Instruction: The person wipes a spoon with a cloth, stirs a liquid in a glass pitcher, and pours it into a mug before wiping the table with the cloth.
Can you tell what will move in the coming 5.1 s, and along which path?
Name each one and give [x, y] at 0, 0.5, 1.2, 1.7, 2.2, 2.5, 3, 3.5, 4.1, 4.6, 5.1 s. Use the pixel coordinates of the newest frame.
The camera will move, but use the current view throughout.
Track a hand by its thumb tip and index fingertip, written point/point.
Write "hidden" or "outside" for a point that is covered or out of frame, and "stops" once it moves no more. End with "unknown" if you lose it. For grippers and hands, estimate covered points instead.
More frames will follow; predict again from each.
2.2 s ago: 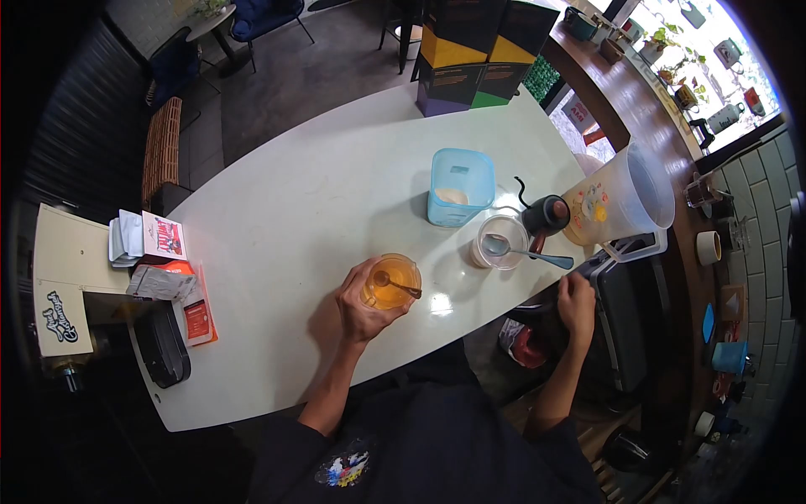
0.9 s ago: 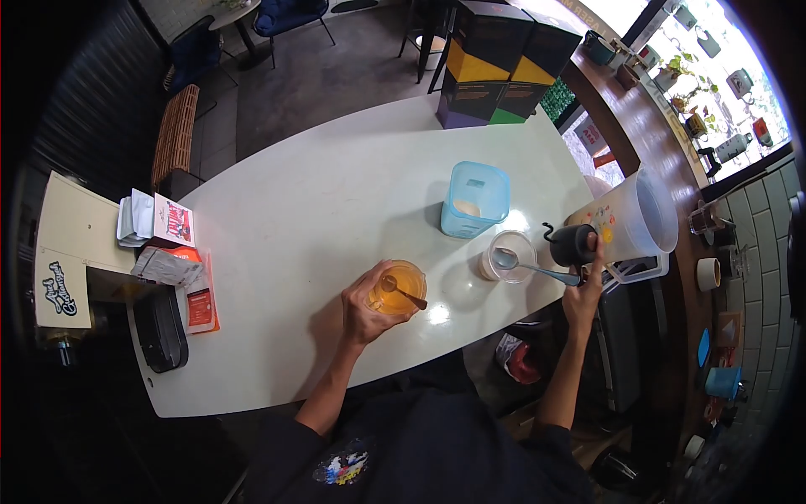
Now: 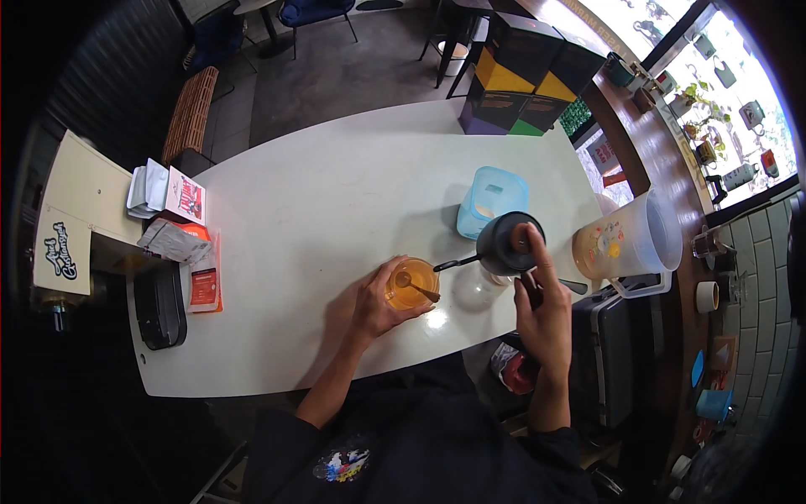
black gooseneck kettle: [509, 244] [493, 246] [523, 239] [523, 244] [515, 250] [520, 247] [577, 238] [580, 256] [561, 248] stops
left hand: [428, 306]/[406, 260] [426, 303]/[405, 256] [428, 306]/[405, 258] [426, 303]/[405, 257] [430, 306]/[406, 259] [431, 307]/[406, 259] [434, 303]/[404, 258] [438, 290]/[404, 258] [435, 289]/[398, 253] [504, 282]/[495, 251] [599, 266]/[597, 239]
right hand: [523, 285]/[535, 226] [503, 288]/[504, 231] [529, 285]/[537, 225] [529, 289]/[537, 230] [522, 292]/[532, 233] [528, 285]/[543, 227] [589, 272]/[611, 225] [588, 281]/[604, 243] [560, 268]/[582, 239] [581, 300]/[602, 270] [700, 269]/[698, 258]

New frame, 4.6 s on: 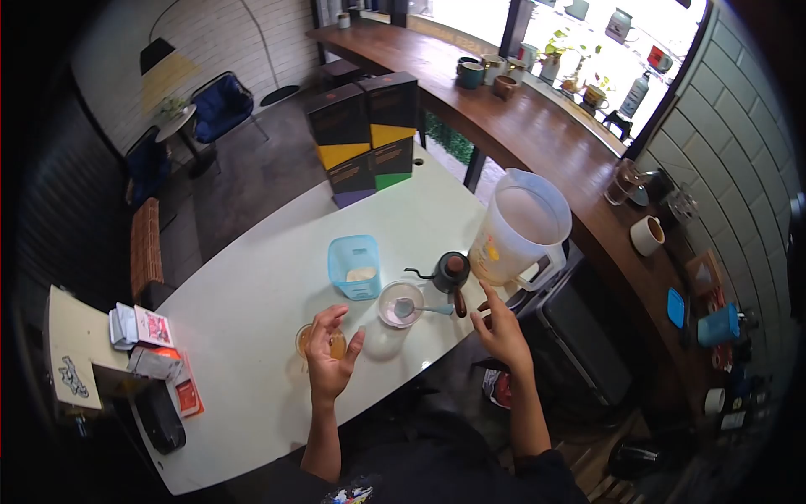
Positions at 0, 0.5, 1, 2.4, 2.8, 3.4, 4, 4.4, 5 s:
brown ceramic mug: [504, 87] [504, 87] [504, 87] [548, 100] [354, 373] [289, 424] [298, 390] [298, 388] [292, 385]
left hand: [361, 332]/[343, 309] [444, 284]/[435, 260] [493, 215]/[476, 195] [464, 276]/[454, 250] [393, 405]/[319, 350] [309, 426]/[270, 411] [319, 400]/[286, 376] [318, 402]/[280, 371] [310, 403]/[268, 373]
right hand: [475, 314]/[487, 278] [587, 224]/[579, 214] [527, 101]/[523, 104] [590, 107]/[571, 127] [397, 372]/[401, 395] [338, 405]/[337, 399] [478, 302]/[478, 301] [455, 311]/[467, 274] [457, 300]/[463, 265]

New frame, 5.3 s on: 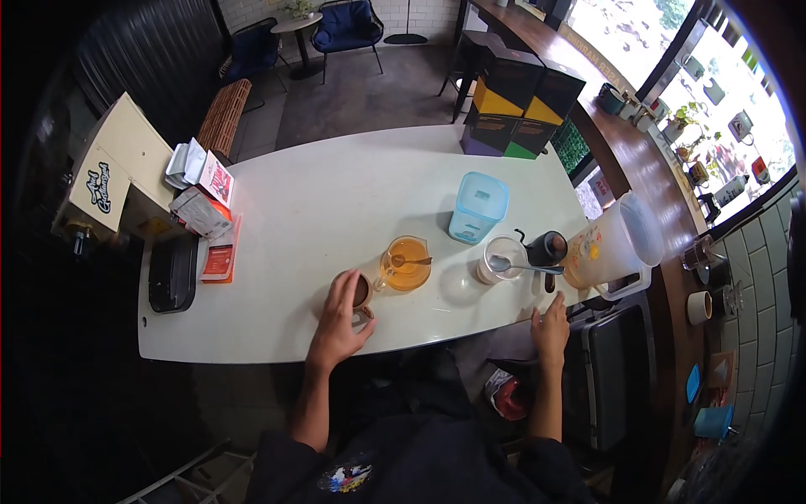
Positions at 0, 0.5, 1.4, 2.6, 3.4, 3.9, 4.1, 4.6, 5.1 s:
small glass pitcher: [405, 263] [413, 264] [420, 267] stops
metal stirring spoon: [411, 261] [420, 258] [434, 259] [455, 265] [536, 282] [567, 268] [560, 259] [552, 252] [553, 255]
left hand: [373, 319]/[357, 268] [410, 291]/[395, 265] [450, 315]/[404, 272] [433, 302]/[400, 268] [449, 318]/[413, 278] [456, 314]/[439, 289] [457, 314]/[440, 291] [456, 307]/[438, 289] [455, 305]/[435, 287]
right hand: [536, 310]/[563, 288] [451, 285]/[458, 274] [455, 257]/[453, 253] [483, 279]/[476, 276] [552, 316]/[552, 315] [571, 291]/[573, 289] [566, 282]/[567, 281] [558, 274]/[559, 275] [564, 276]/[565, 280]

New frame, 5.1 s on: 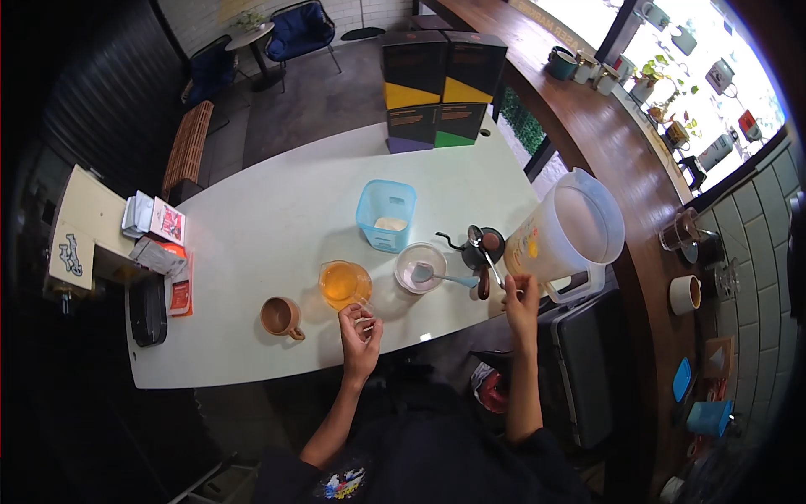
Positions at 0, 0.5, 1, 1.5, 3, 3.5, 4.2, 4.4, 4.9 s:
small glass pitcher: [345, 285] [345, 285] [346, 287] [346, 297] [304, 331] [296, 334] [281, 329] stops
left hand: [379, 321]/[358, 304] [307, 341]/[286, 334] [305, 326]/[259, 311] [282, 327]/[273, 301] [276, 315]/[277, 322] [269, 310]/[272, 321] stops
right hand: [506, 276]/[510, 280] [378, 320]/[382, 311] [363, 297]/[364, 315] [372, 309]/[374, 331] [318, 336]/[337, 353] [311, 336]/[329, 355] [294, 328]/[318, 346] [297, 324]/[320, 342] [294, 320]/[319, 338]

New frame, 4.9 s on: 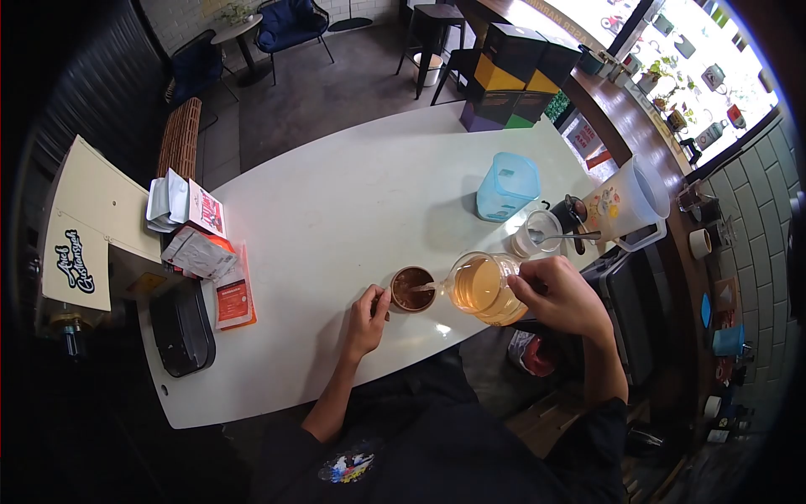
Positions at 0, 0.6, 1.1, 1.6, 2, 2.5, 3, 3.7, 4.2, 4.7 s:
small glass pitcher: [486, 287] [480, 288] [472, 290] [469, 291] [464, 287] [468, 271] [458, 252] [456, 244] stops
brown ceramic mug: [412, 290] [412, 289] [412, 290] [410, 290] [408, 289] [398, 287] [391, 285] [381, 283] stops
left hand: [388, 291]/[386, 304] [388, 291]/[387, 305] [388, 291]/[387, 303] [387, 292]/[387, 304] [384, 292]/[384, 304] [374, 290]/[374, 303] [368, 288]/[369, 302] [359, 287]/[362, 300] [357, 287]/[360, 301] [351, 288]/[345, 289]
right hand: [511, 279]/[530, 292] [499, 282]/[518, 294] [488, 283]/[504, 294] [482, 285]/[499, 295] [483, 283]/[499, 298] [496, 269]/[500, 291] [487, 248]/[486, 269] [486, 240]/[487, 259] [485, 233]/[483, 250] [496, 254]/[501, 246]

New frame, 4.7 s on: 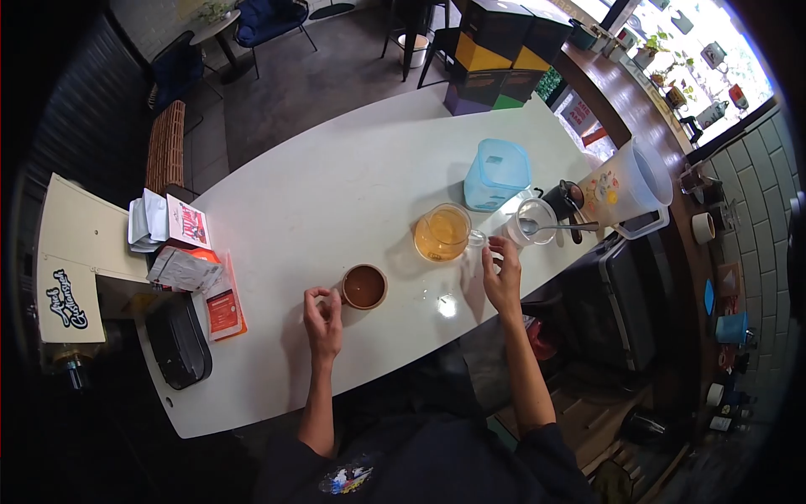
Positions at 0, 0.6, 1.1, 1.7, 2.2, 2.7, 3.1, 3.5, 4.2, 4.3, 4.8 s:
green and dark gray cloth: hidden [607, 488] [607, 488] [617, 487] [597, 384] [480, 337] [461, 314] [445, 294] [444, 292] [442, 289] [463, 294]
left hand: [334, 293]/[329, 294] [595, 352]/[589, 352] [640, 464]/[638, 461] [634, 452]/[632, 448] [599, 399]/[601, 377] [476, 359]/[458, 325] [411, 328]/[406, 318] [431, 331]/[420, 307] [412, 317]/[401, 288] [411, 315]/[400, 286] [454, 322]/[448, 290]
right hand: [485, 248]/[490, 240] [616, 359]/[610, 358] [637, 482]/[636, 480] [614, 490]/[611, 494] [606, 377]/[612, 373] [487, 323]/[487, 311] [448, 343]/[441, 316] [413, 316]/[406, 281] [414, 312]/[408, 279] [411, 306]/[404, 274] [457, 311]/[455, 279]

